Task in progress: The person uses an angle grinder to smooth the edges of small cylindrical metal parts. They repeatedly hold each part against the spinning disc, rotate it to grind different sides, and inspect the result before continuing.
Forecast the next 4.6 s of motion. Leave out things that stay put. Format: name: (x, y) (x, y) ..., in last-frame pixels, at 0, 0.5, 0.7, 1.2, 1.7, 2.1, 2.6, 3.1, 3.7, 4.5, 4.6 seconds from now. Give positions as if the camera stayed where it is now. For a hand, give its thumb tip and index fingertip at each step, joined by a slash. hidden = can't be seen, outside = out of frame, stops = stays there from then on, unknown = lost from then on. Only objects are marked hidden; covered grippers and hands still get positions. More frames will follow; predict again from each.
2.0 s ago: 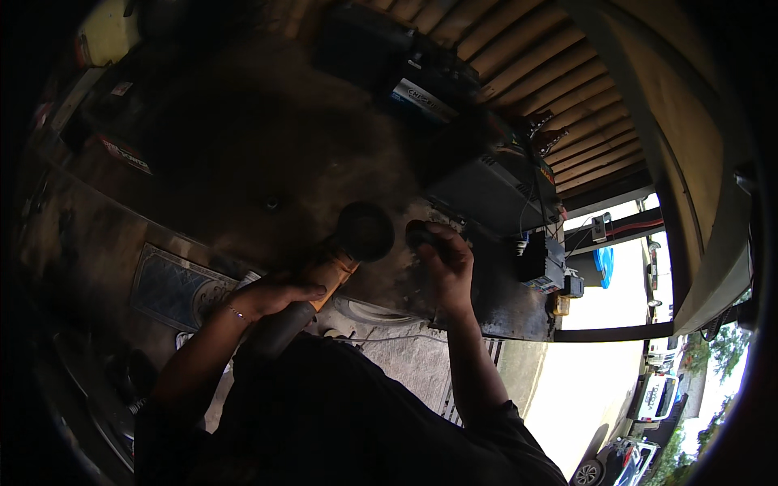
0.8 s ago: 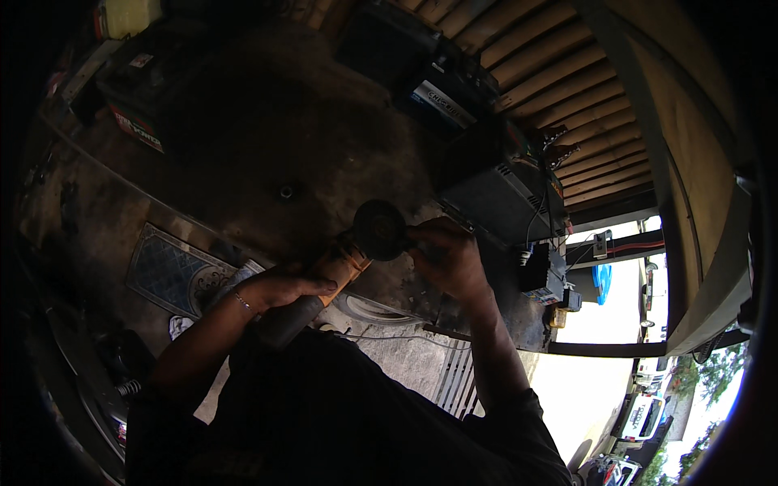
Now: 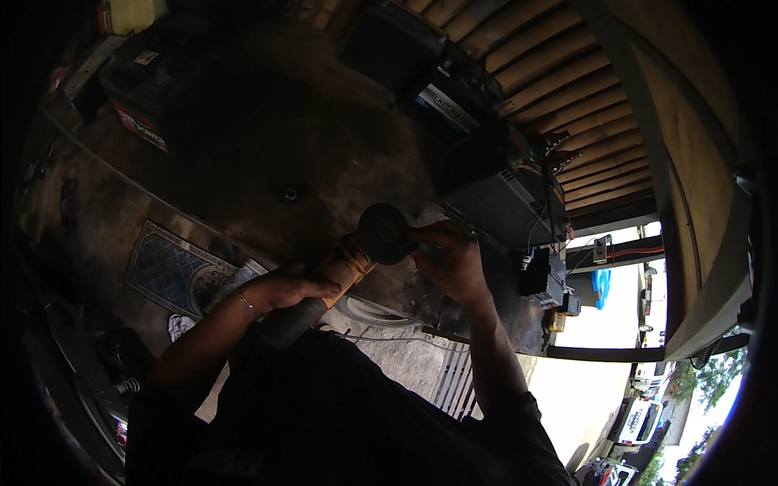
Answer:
black cylindrical bushing: (427, 249) (427, 249) (426, 249) (425, 251) (426, 247) (425, 246) (425, 244) (449, 243) (466, 268) (460, 271) (463, 274)
left hand: (338, 289)/(335, 283) (337, 290)/(336, 284) (336, 290)/(334, 285) (336, 290)/(334, 284) (338, 291)/(335, 284) (339, 291)/(336, 283) (339, 291)/(336, 286) (335, 289)/(332, 282) (324, 284)/(319, 289) stops
right hand: (417, 256)/(414, 233) (413, 259)/(418, 236) (413, 260)/(420, 240) (418, 262)/(420, 240) (420, 256)/(417, 235) (421, 256)/(414, 235) (420, 255)/(409, 238) (459, 256)/(462, 230) (483, 287)/(478, 259) (474, 290)/(475, 261) (475, 296)/(476, 263)

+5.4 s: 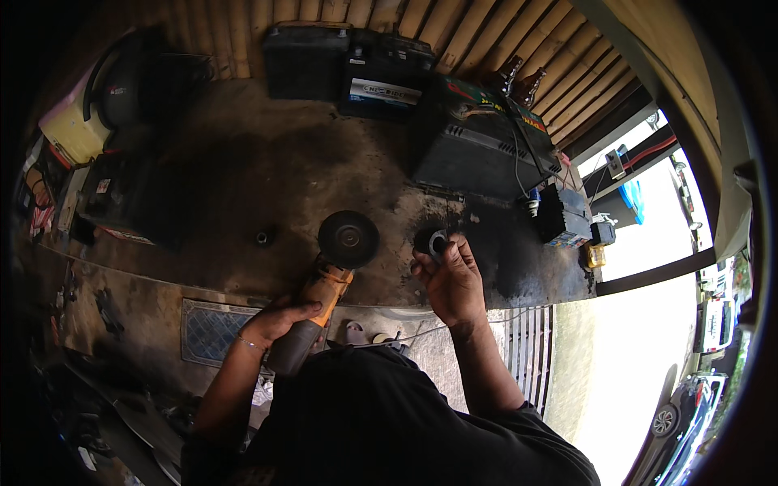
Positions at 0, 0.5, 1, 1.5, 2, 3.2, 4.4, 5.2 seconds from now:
black cylindrical bushing: (435, 244) (435, 243) (397, 239) stops
left hand: (320, 305)/(325, 311) (322, 305)/(326, 310) (326, 305)/(330, 307) (331, 305)/(336, 305) stops
right hand: (451, 249)/(448, 243) (442, 254)/(452, 241) (395, 253)/(395, 232) (390, 248)/(386, 230) (392, 251)/(393, 234) (395, 246)/(385, 231) (395, 249)/(387, 232) (393, 249)/(391, 233)

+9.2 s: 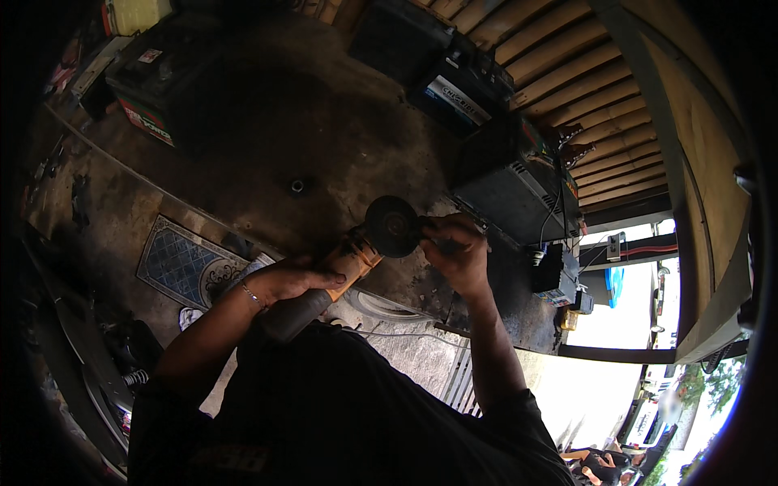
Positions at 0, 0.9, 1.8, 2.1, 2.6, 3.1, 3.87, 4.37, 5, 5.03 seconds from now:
orange angle grinder: (340, 271) (333, 268) (319, 261) (315, 260) (319, 262) (322, 264) (335, 269) stops
black cylindrical bushing: (436, 237) (460, 240) (494, 297) (493, 303) (483, 281) (441, 250) (429, 238) stops
left hand: (343, 281)/(344, 282) (337, 277)/(332, 281) (314, 266)/(317, 269) (310, 264)/(311, 275) (316, 267)/(318, 273) (322, 271)/(320, 279) (341, 276)/(337, 278) (340, 276)/(339, 277) (341, 283)/(341, 279) (341, 283)/(341, 279)
right hand: (425, 245)/(427, 231) (468, 254)/(475, 237) (501, 314)/(506, 286) (500, 316)/(511, 294) (493, 297)/(498, 274) (438, 264)/(447, 244) (416, 245)/(423, 225) (420, 248)/(425, 229) stops

